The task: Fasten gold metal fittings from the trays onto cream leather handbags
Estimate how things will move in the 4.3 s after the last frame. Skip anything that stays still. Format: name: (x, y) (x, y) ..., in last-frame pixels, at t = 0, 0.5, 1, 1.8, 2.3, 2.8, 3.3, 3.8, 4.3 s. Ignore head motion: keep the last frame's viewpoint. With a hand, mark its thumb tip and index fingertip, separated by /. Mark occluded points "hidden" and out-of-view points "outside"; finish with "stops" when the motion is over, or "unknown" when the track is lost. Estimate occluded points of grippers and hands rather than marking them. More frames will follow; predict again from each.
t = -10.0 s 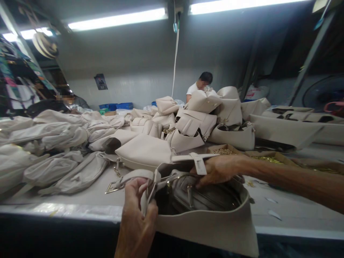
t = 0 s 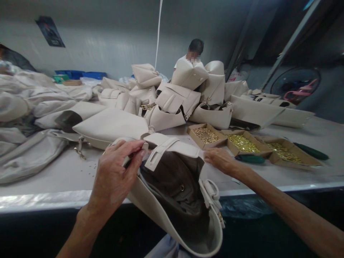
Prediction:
cream leather handbag with buckle strap: (175, 195) (176, 193) (173, 189) (173, 197) (161, 176) (165, 178) (167, 185) (169, 189) (165, 188)
beige fabric lining pouch: (177, 192) (178, 188) (177, 189) (173, 207) (162, 184) (164, 184) (164, 188) (163, 195) (162, 192)
small gold screw fitting: hidden hidden hidden hidden (131, 140) (138, 142) hidden hidden hidden
left hand: (144, 150)/(145, 143) (144, 150)/(145, 144) (141, 148)/(143, 143) (140, 145)/(142, 144) (136, 144)/(138, 144) (137, 146)/(138, 146) (126, 157)/(127, 156) (114, 153)/(122, 148) (125, 149)/(128, 143)
right hand: (207, 158)/(208, 161) (207, 157)/(207, 159) (208, 158)/(206, 161) (152, 166)/(151, 170) (135, 142)/(142, 143) (140, 141)/(143, 141) (148, 134)/(152, 135) (136, 152)/(139, 153) (135, 143)/(140, 146)

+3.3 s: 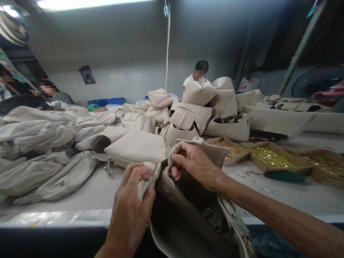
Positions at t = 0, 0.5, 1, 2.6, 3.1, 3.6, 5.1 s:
cream leather handbag with buckle strap: (193, 208) (195, 212) (191, 211) (176, 200) (176, 202) (183, 213) (154, 218)
beige fabric lining pouch: (191, 211) (190, 220) (189, 216) (175, 219) (174, 221) (186, 222) (150, 219)
left hand: (153, 178)/(154, 177) (143, 175)/(148, 169) (150, 170)/(152, 164) (150, 164)/(156, 162) (149, 165)/(154, 162) (153, 167)/(151, 163) (154, 158)/(160, 155)
right hand: (171, 156)/(174, 157) (160, 173)/(162, 174) (161, 165)/(165, 167) unknown

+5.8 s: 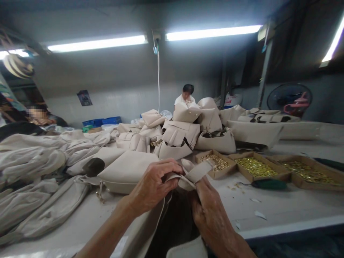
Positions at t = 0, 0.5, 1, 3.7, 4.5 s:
cream leather handbag with buckle strap: (175, 226) (171, 234) outside hidden (193, 247)
beige fabric lining pouch: (175, 222) (151, 233) hidden hidden (180, 250)
left hand: (180, 175)/(186, 176) (173, 172)/(171, 181) (181, 197)/(173, 209) unknown
right hand: (192, 186)/(181, 162) (190, 187)/(180, 173) (181, 195)/(175, 181) (211, 162)/(214, 160) (216, 202)/(214, 206)

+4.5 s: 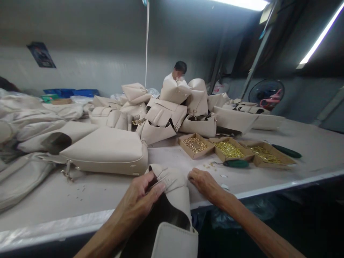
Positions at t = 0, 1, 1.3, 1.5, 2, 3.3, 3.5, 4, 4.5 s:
cream leather handbag with buckle strap: (167, 219) (161, 221) (162, 221) (162, 224) (162, 226) (167, 221) (168, 221) (168, 220) (172, 224)
beige fabric lining pouch: (153, 222) (149, 216) (150, 216) (149, 219) (149, 218) (152, 219) (153, 218) (152, 220) (158, 218)
small gold stud fitting: (189, 178) (167, 173) (166, 174) (166, 174) (163, 174) (165, 171) (164, 170) (168, 171) (168, 172)
left hand: (168, 182)/(173, 172) (166, 176)/(171, 178) (166, 177)/(169, 180) (166, 177)/(169, 182) (166, 179)/(171, 177) (168, 174)/(169, 175) (167, 174)/(169, 175) (169, 175)/(172, 174) (169, 175)/(170, 177)
right hand: (192, 178)/(191, 182) (170, 174)/(170, 177) (168, 175)/(172, 181) (168, 175)/(173, 178) (163, 172)/(170, 176) (165, 170)/(170, 171) (164, 168)/(172, 172) (171, 172)/(175, 173) (169, 170)/(177, 178)

